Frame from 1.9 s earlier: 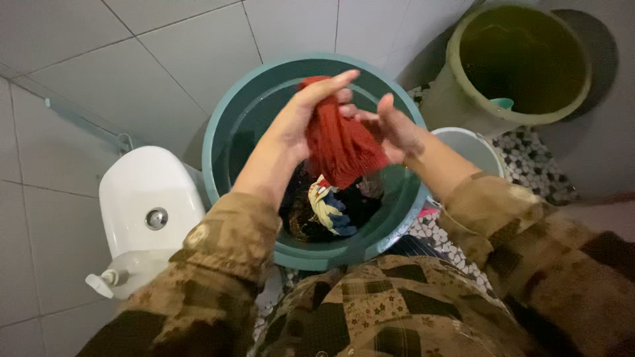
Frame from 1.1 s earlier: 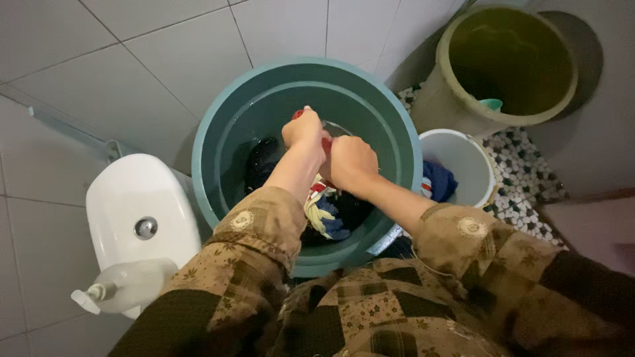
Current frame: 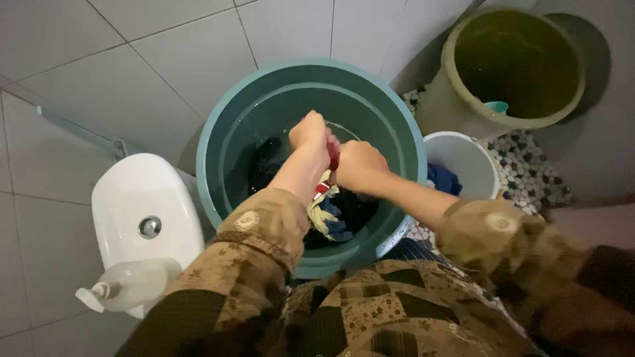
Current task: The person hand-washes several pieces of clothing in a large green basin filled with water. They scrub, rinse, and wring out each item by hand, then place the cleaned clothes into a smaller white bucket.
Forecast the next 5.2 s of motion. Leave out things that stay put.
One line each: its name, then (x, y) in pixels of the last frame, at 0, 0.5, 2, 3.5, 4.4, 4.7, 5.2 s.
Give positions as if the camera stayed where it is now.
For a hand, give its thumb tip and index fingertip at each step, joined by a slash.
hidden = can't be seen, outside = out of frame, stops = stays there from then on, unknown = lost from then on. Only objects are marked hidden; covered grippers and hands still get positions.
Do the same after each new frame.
red cloth: (333, 156) (327, 165) (334, 173) (343, 153) (355, 142) (386, 145) (441, 164)
left hand: (314, 113)/(320, 122) (313, 128)/(318, 139) (342, 200)/(327, 191) (325, 166)/(327, 160) (338, 158)/(336, 153) (348, 160)/(345, 127) (331, 205)/(322, 190)
right hand: (332, 181)/(342, 169) (335, 187)/(342, 179) (343, 165)/(341, 157) (362, 165)/(352, 151) (372, 149)/(369, 136) (377, 173)/(387, 158) (433, 176)/(445, 165)

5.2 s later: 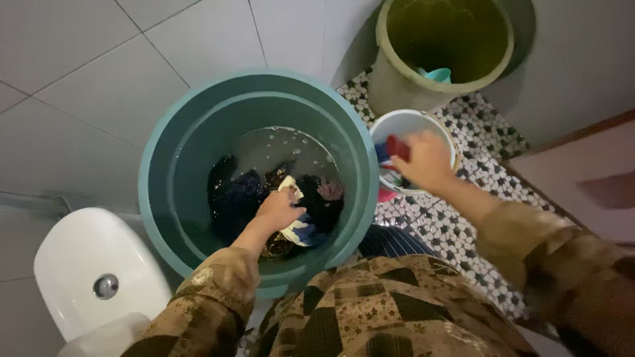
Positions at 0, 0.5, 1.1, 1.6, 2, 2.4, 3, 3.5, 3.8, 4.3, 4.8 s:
red cloth: (399, 150) (398, 180) stops
cream and blue shirt: (297, 215) (306, 220) (298, 215) (290, 193) (303, 203) (279, 181) (277, 189) (287, 191) (278, 170) (294, 171) (293, 178)
left hand: (303, 211)/(291, 197) (306, 223)/(279, 211) (291, 203)/(297, 202) (274, 168)/(290, 163) (287, 174)/(312, 175) (200, 167)/(211, 171) (208, 172)/(220, 167) (238, 168)/(238, 146) (247, 166)/(233, 142) (262, 181)/(249, 175) (269, 197)/(279, 174)
right hand: (395, 163)/(405, 148) (342, 229)/(339, 215) (328, 236)/(333, 213) (306, 169)/(297, 179) (318, 153)/(311, 183) (366, 112)/(350, 130) (351, 160)/(342, 140) (355, 174)/(357, 170) (348, 168)/(358, 169) (344, 158)/(347, 157) (326, 206)/(324, 179)

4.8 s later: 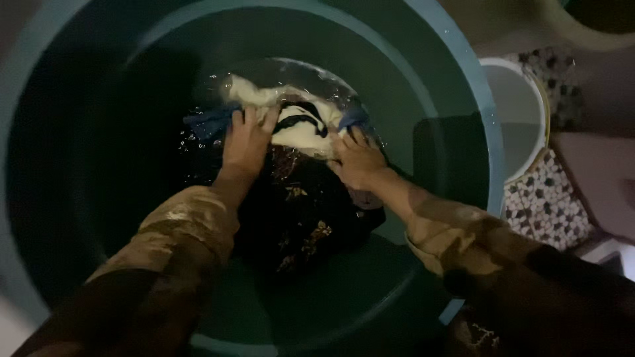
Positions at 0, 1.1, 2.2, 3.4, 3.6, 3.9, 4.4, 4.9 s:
cream and blue shirt: (296, 121) (290, 109) (288, 160) (247, 127) (266, 127) (303, 126) (269, 165) (283, 176)
left hand: (255, 136)/(273, 108) (248, 133)/(248, 119) (192, 136)/(170, 130) (274, 191)/(261, 163) (262, 197)/(254, 156) (241, 194)/(225, 137) (253, 181)/(258, 79) (261, 197)/(161, 63)
right hand: (328, 163)/(331, 127) (346, 134)/(355, 131) (374, 103)/(374, 96) (223, 85)/(220, 31) (348, 26)/outside (428, 37)/(397, 39) (285, 219)/(273, 87) (271, 172)/(294, 95)

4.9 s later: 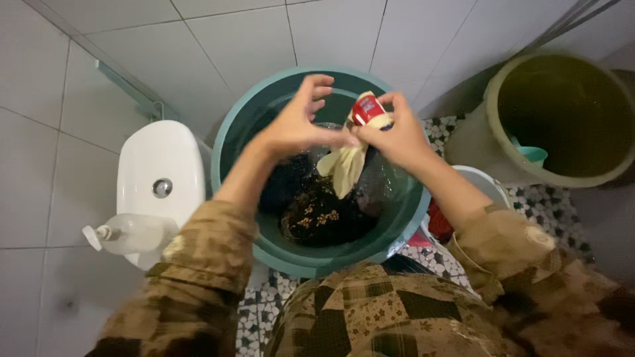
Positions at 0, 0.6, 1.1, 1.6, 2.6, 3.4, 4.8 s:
cream and blue shirt: (357, 139) (351, 137) (357, 148) (328, 158) (354, 155) (343, 105) (326, 116)
left hand: (346, 142)/(330, 78) (362, 145)/(355, 138) (358, 157)/(353, 160) (341, 149)/(340, 148) (347, 157)/(351, 149) (367, 95)/(359, 100) (336, 96)/(333, 103)
right hand: (355, 130)/(373, 105) (344, 84)/(352, 79) (360, 110)/(364, 120) (356, 121)/(363, 82) (370, 165)/(366, 156) (336, 166)/(334, 167) (346, 170)/(356, 165)

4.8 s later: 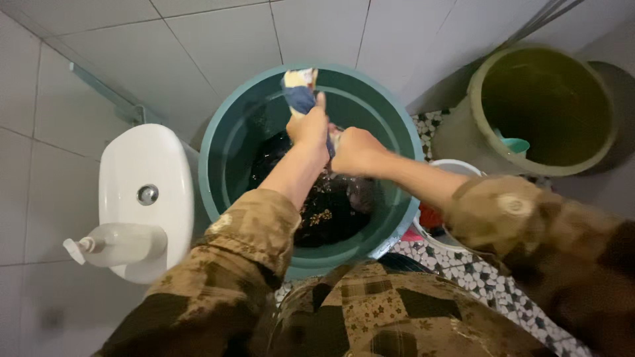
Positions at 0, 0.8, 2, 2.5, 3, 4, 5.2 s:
cream and blue shirt: (313, 114) (303, 117) (340, 159) (364, 157) (363, 177) (347, 151) (362, 147)
left hand: (323, 94)/(319, 101) (325, 123)/(335, 126) (341, 133)/(343, 166) (355, 135)/(394, 154) (362, 199)/(348, 185) (347, 156)/(349, 175) (366, 182)/(355, 187)
right hand: (335, 168)/(345, 163) (318, 167)/(328, 135) (406, 94)/(371, 118) (422, 57)/(404, 86) (357, 117)/(358, 138) (379, 93)/(363, 103) (345, 138)/(351, 139)

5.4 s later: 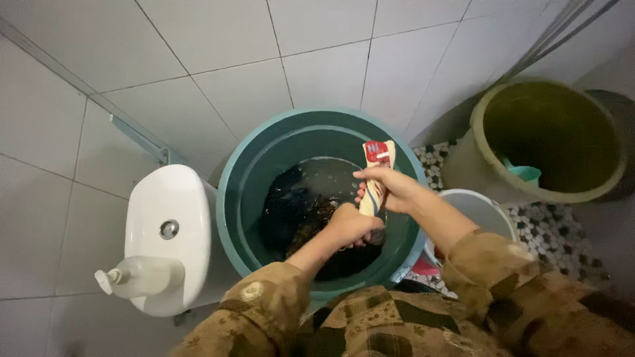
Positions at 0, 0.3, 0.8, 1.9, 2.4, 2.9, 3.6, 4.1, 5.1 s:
cream and blue shirt: (374, 188) (367, 195) (396, 196) (522, 256) (473, 239) stops
dark floral garment: (317, 226) (317, 226) (317, 226) (317, 226) (317, 226) (379, 186) (346, 195) (344, 198) (405, 205)
left hand: (382, 224)/(369, 233) (366, 221)/(359, 214) (378, 196)/(385, 219) (420, 251)/(415, 262) (357, 251)/(358, 260) (333, 244)/(322, 234) (311, 231)/(303, 246) (370, 232)/(370, 244) (334, 189)/(347, 193)
right hand: (359, 174)/(364, 178) (389, 170)/(385, 179) (453, 183)/(441, 167) (546, 269)/(558, 268) (419, 246)/(419, 244) (378, 267)/(381, 264) (372, 274)/(378, 269) (366, 260)/(368, 233) (384, 203)/(374, 203)

